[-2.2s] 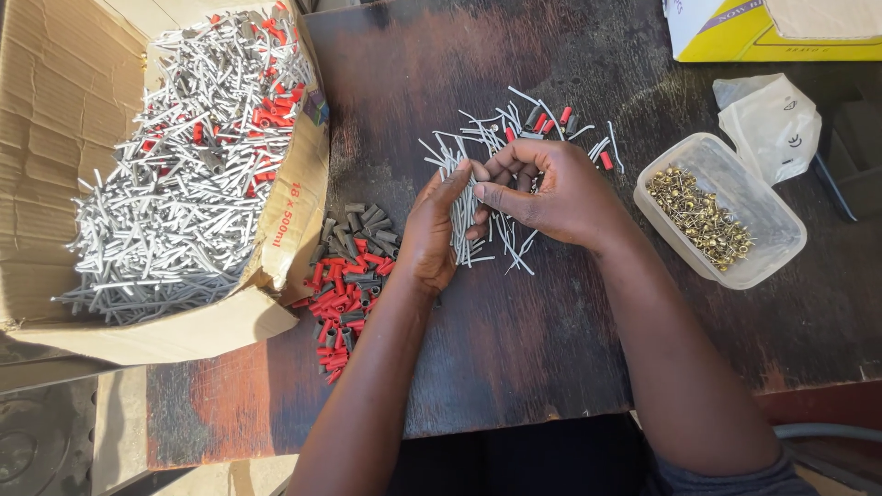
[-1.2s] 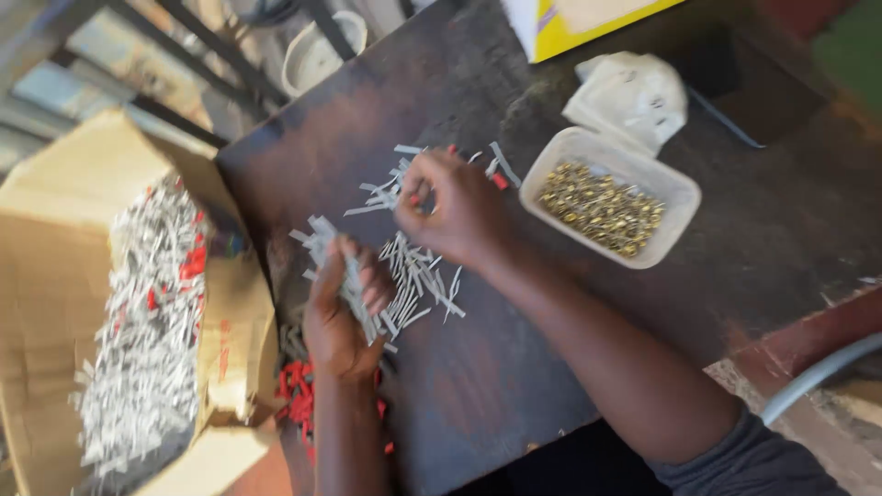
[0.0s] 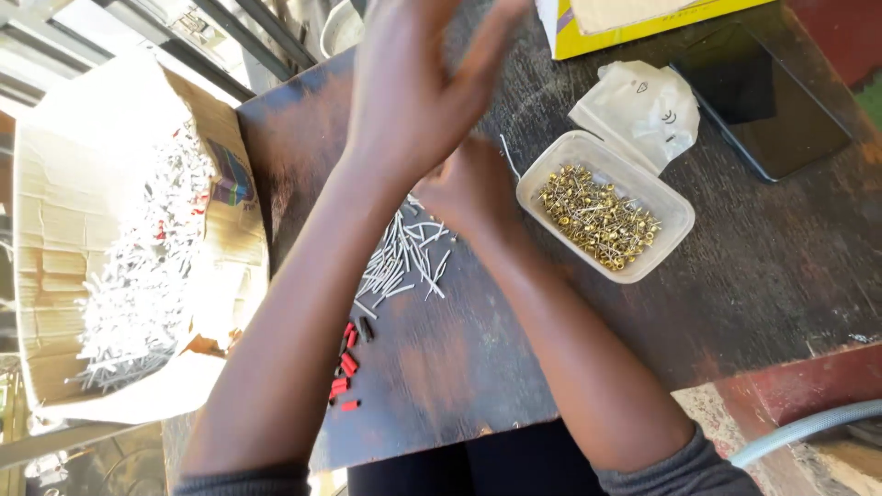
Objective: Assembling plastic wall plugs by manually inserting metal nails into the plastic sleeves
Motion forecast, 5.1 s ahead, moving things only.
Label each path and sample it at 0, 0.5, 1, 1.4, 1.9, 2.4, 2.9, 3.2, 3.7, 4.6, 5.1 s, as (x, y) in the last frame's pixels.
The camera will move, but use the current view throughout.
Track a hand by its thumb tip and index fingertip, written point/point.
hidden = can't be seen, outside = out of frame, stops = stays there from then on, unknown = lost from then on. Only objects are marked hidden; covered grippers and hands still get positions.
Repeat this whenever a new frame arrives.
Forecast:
bundle of thin white plastic sleeves: (391, 259) (383, 258) (379, 265) (376, 274) (396, 273) stops
left hand: (461, 30)/(481, 8) (380, 274)/(362, 244) (356, 267)/(356, 246) (366, 284)/(363, 266) (363, 265)/(359, 264) (374, 267)/(379, 252) (345, 255)/(347, 259) (332, 249)/(338, 252) (374, 258)/(376, 254) (347, 212)/(346, 200) (373, 236)/(370, 234)
right hand: (425, 168)/(430, 164) (417, 198)/(421, 195) (404, 240)/(401, 240) (398, 242)/(392, 241) (397, 251)/(393, 247) (400, 233)/(390, 231) (395, 242)/(380, 246) (376, 234)/(373, 231) (389, 230)/(388, 229) (385, 270)/(390, 265) (394, 214)/(389, 215)

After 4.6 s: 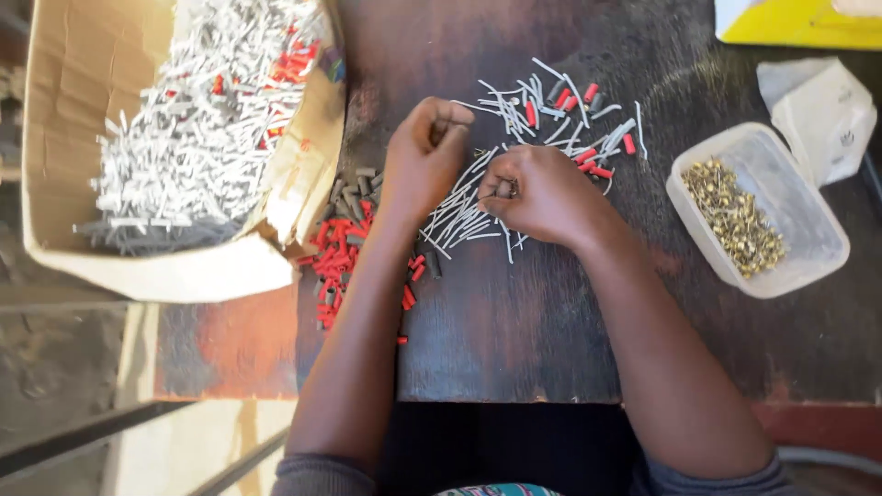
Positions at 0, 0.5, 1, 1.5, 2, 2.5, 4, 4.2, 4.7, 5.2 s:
handful of brass-headed nails: hidden (525, 156) (545, 182) (518, 171) (539, 186) hidden hidden hidden hidden hidden
left hand: (461, 130)/(464, 116) (467, 166)/(467, 163) (431, 130)/(430, 127) (455, 153)/(444, 154) (450, 164)/(449, 162) (464, 155)/(473, 159) (498, 175)/(496, 177) (494, 177)/(497, 178) (543, 228)/(540, 218) (536, 233)/(542, 229)
right hand: (488, 204)/(493, 201) (522, 147)/(517, 146) (512, 204)/(508, 201) (487, 177)/(485, 178) (496, 210)/(509, 210) (522, 202)/(517, 207) (515, 151)/(517, 153) (525, 208)/(530, 205) (554, 163)/(547, 167) (552, 158)/(548, 163)

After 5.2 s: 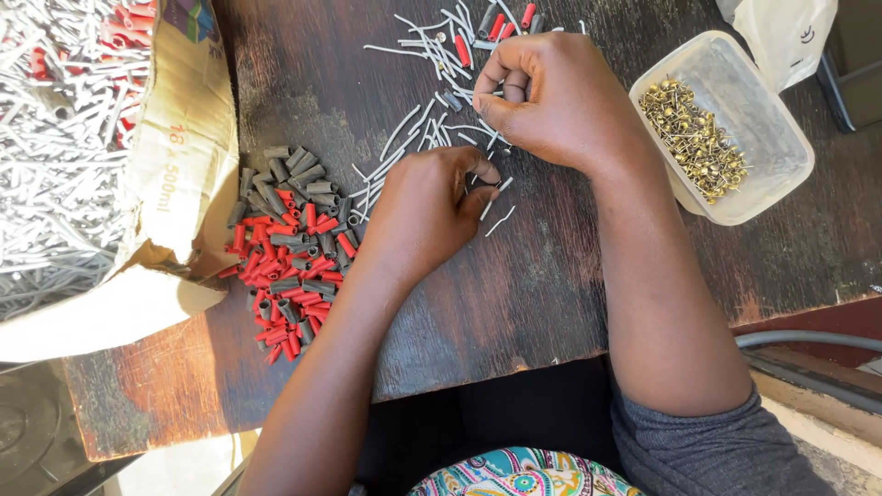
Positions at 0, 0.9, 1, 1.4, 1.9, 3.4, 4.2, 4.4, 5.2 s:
left hand: (487, 194)/(493, 189) (481, 194)/(483, 186) (489, 199)/(489, 185) (500, 201)/(496, 195) (505, 203)/(497, 196) (496, 204)/(487, 207) (495, 173)/(479, 158) (503, 202)/(490, 184) (491, 197)/(485, 188)
right hand: (491, 102)/(488, 110) (523, 152)/(504, 162) (518, 143)/(504, 152) (493, 64)/(501, 62) (510, 41)/(509, 31) (483, 71)/(493, 80) (490, 110)/(487, 105) (489, 112)/(488, 117) (509, 115)/(497, 117)

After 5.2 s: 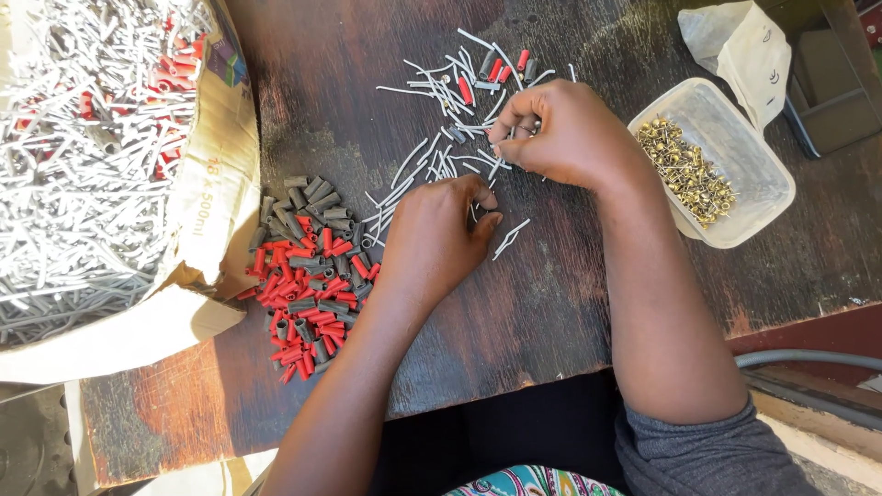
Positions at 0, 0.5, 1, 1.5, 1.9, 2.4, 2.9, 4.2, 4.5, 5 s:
handful of brass-headed nails: (525, 130) (527, 126) (513, 109) (472, 130) (442, 145) (428, 161) (453, 133) hidden hidden hidden
small bunch of brass-headed nails: hidden (475, 205) (446, 188) (413, 169) (384, 153) (392, 159) (401, 167) hidden hidden hidden
left hand: (494, 220)/(488, 212) (488, 215)/(483, 205) (482, 211)/(477, 215) (460, 155)/(458, 165) (369, 128)/(374, 124) (405, 136)/(408, 138) (417, 149)/(395, 82) (439, 170)/(434, 149) (438, 164)/(455, 117) (431, 163)/(431, 141)
right hand: (509, 146)/(498, 148) (504, 134)/(501, 143) (507, 89)/(498, 86) (535, 31)/(521, 45) (459, 85)/(423, 100) (457, 104)/(400, 120) (500, 64)/(436, 79) (461, 145)/(458, 143) (468, 151)/(464, 147) (460, 143)/(460, 148)

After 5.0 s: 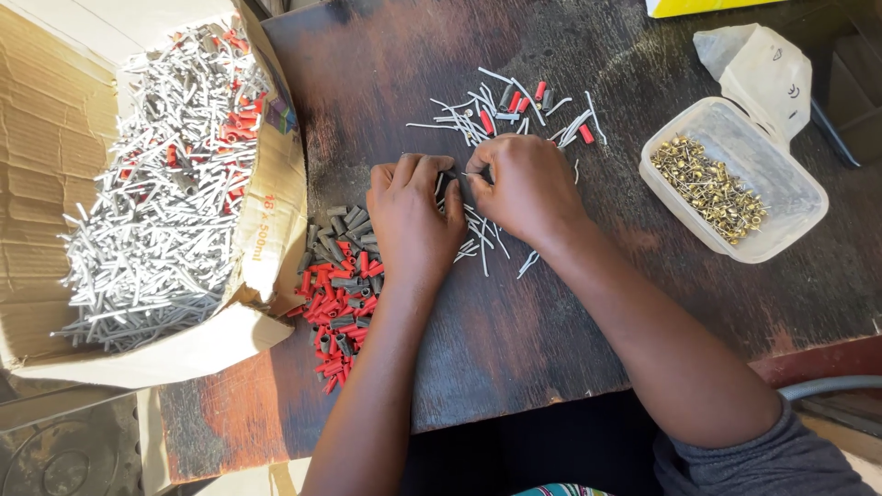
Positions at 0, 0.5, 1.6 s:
left hand: (454, 191)/(452, 171) (457, 191)/(449, 180) (457, 172)/(454, 175)
right hand: (479, 172)/(480, 176) (482, 170)/(486, 169) (460, 128)/(459, 169)

